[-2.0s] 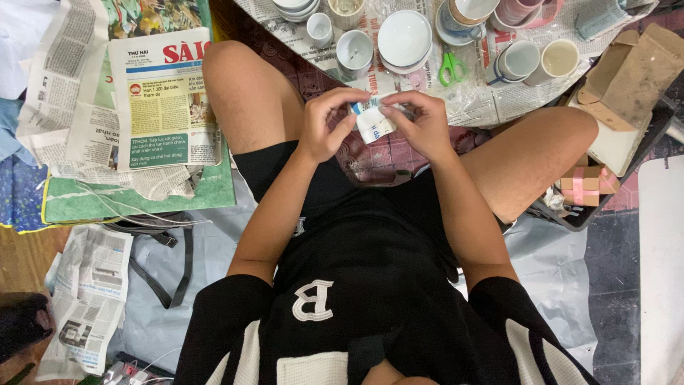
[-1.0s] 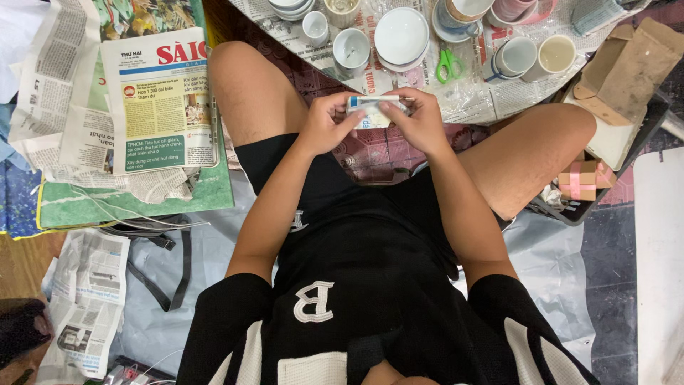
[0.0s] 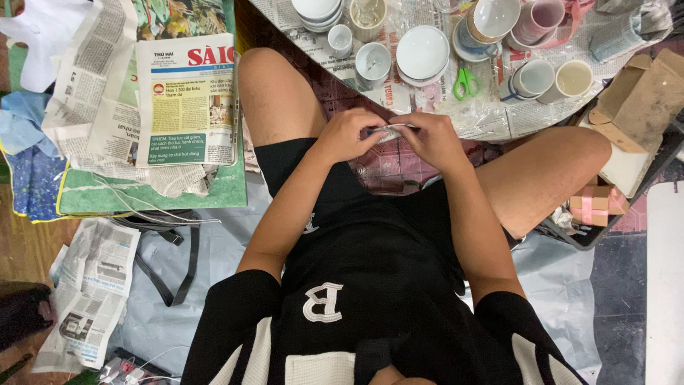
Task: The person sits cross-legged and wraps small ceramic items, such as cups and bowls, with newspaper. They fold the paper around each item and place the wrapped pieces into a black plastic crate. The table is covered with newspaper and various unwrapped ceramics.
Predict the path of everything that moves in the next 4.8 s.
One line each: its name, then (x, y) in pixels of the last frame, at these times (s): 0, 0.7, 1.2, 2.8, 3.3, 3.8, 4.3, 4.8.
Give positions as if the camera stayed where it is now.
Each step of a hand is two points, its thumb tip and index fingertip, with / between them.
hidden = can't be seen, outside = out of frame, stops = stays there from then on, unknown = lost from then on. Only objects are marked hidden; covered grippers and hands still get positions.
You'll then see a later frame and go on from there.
left hand: (384, 135)/(384, 128) (379, 115)/(382, 108) (376, 120)/(378, 101) outside outside (461, 61)/(483, 37) (450, 76)/(477, 46) (446, 68)/(465, 38)
right hand: (395, 129)/(393, 118) (390, 119)/(388, 107) (385, 124)/(388, 111) (326, 127)/(320, 110) (441, 104)/(438, 91) outside outside outside

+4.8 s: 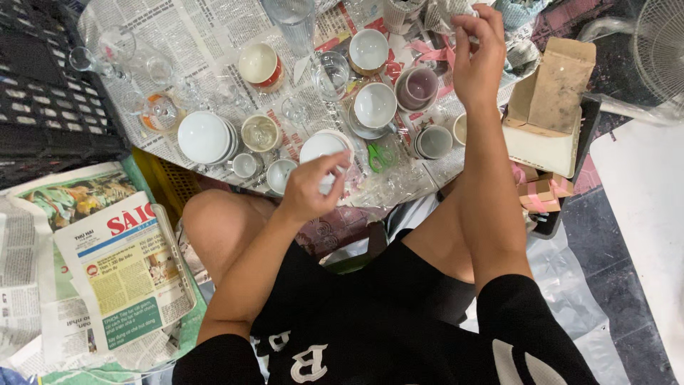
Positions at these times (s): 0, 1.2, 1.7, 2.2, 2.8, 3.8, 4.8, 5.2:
crumpled newspaper sheet with red masthead: (449, 15) (308, 177) (284, 172) (304, 164) (315, 156) (314, 160) (316, 238) (327, 233)
small orange cup with white interior: hidden hidden hidden (311, 193) (387, 56) (355, 65) hidden hidden
left hand: (345, 173)/(349, 150) (289, 204)/(307, 151) (260, 173)/(287, 157) (266, 158)/(293, 144) (272, 147)/(279, 131) (269, 155)/(271, 134) (276, 210)/(276, 206) (291, 212)/(285, 200)
right hand: (461, 27)/(456, 18) (319, 201)/(331, 188) (335, 179)/(320, 168) (319, 201)/(322, 186) (396, 56)/(401, 49) unknown

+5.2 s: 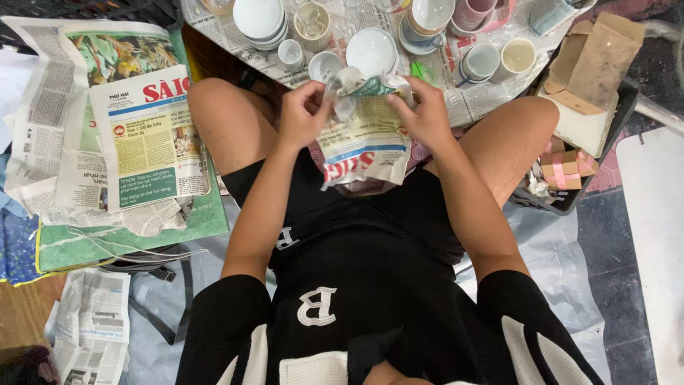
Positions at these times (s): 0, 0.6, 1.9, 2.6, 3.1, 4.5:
crumpled newspaper sheet with red masthead: (363, 130) (376, 125) (373, 116) (376, 116) (370, 115) (373, 142)
left hand: (335, 98)/(329, 90) (365, 120)/(340, 78) (341, 100)/(341, 93) (333, 105)/(331, 91) (324, 108)/(335, 106) (368, 120)/(363, 114)
right hand: (390, 98)/(394, 85) (397, 86)/(399, 82) (406, 81)/(400, 86) (412, 93)/(410, 83) (446, 68)/(411, 75) (389, 103)/(394, 97)

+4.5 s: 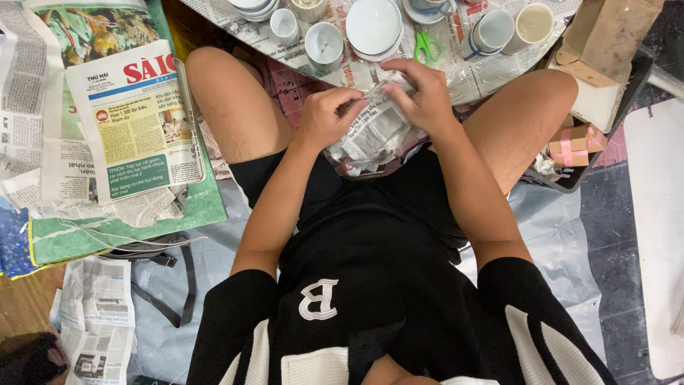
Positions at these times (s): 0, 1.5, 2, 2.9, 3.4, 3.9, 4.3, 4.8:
crumpled newspaper sheet with red masthead: (372, 126) (362, 75) (375, 92) (385, 116) (365, 68) (373, 74) (364, 79) (367, 104)
left hand: (366, 103)/(361, 96) (333, 76)/(329, 62) (351, 103)/(345, 79) (368, 125)/(365, 117) (346, 83)/(333, 85) (353, 86)/(343, 87) (350, 90)/(353, 84) (335, 101)/(353, 89)
right hand: (388, 83)/(394, 76) (380, 102)/(394, 49) (388, 84)/(392, 64) (394, 85)/(401, 47) (384, 96)/(421, 50) (396, 68)/(402, 50) (381, 85)/(381, 72) (397, 93)/(384, 87)

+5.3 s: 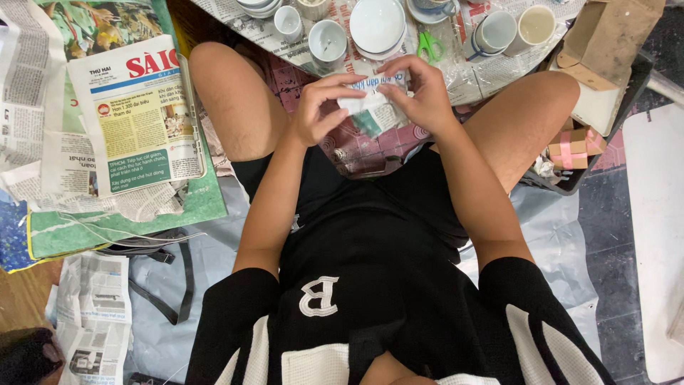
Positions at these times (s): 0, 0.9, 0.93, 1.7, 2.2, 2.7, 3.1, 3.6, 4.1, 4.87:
crumpled newspaper sheet with red masthead: (374, 105) (371, 110) (371, 110) (367, 81) (370, 99) (356, 108) (322, 99) (184, 28) hidden hidden
left hand: (344, 108)/(360, 92) (355, 98)/(352, 89) (356, 99)/(353, 90) (355, 90)/(351, 81) (347, 93)/(354, 93) (340, 99)/(343, 90) (308, 90)/(308, 85) (159, 19)/(146, 15) unknown
right hand: (380, 91)/(386, 77) (384, 77)/(381, 74) (382, 78)/(379, 75) (375, 92)/(374, 78) (377, 101)/(374, 93) (369, 104)/(364, 92) (341, 91)/(336, 78) (282, 77)/(265, 41) (229, 73)/(206, 42) (220, 89)/(194, 49)

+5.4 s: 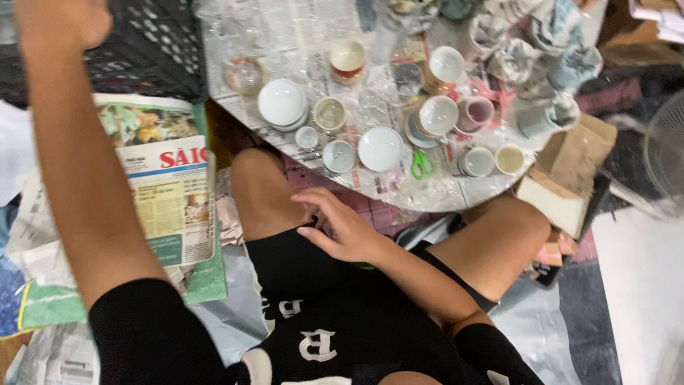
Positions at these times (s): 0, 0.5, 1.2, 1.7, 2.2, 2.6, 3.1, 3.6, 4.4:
cup wrapped in newspaper with blue lettering: (483, 37) (483, 37) (483, 37) (517, 37) (409, 142) (386, 194) (389, 193) (383, 199) (345, 206)
right hand: (303, 234)/(296, 200) (388, 210)/(386, 184) (485, 72)/(495, 56) (516, 53)/(526, 48) (403, 170)/(414, 162) (382, 226)/(398, 195) (402, 226)/(423, 208) (428, 204)/(434, 202) (363, 258)/(355, 242)

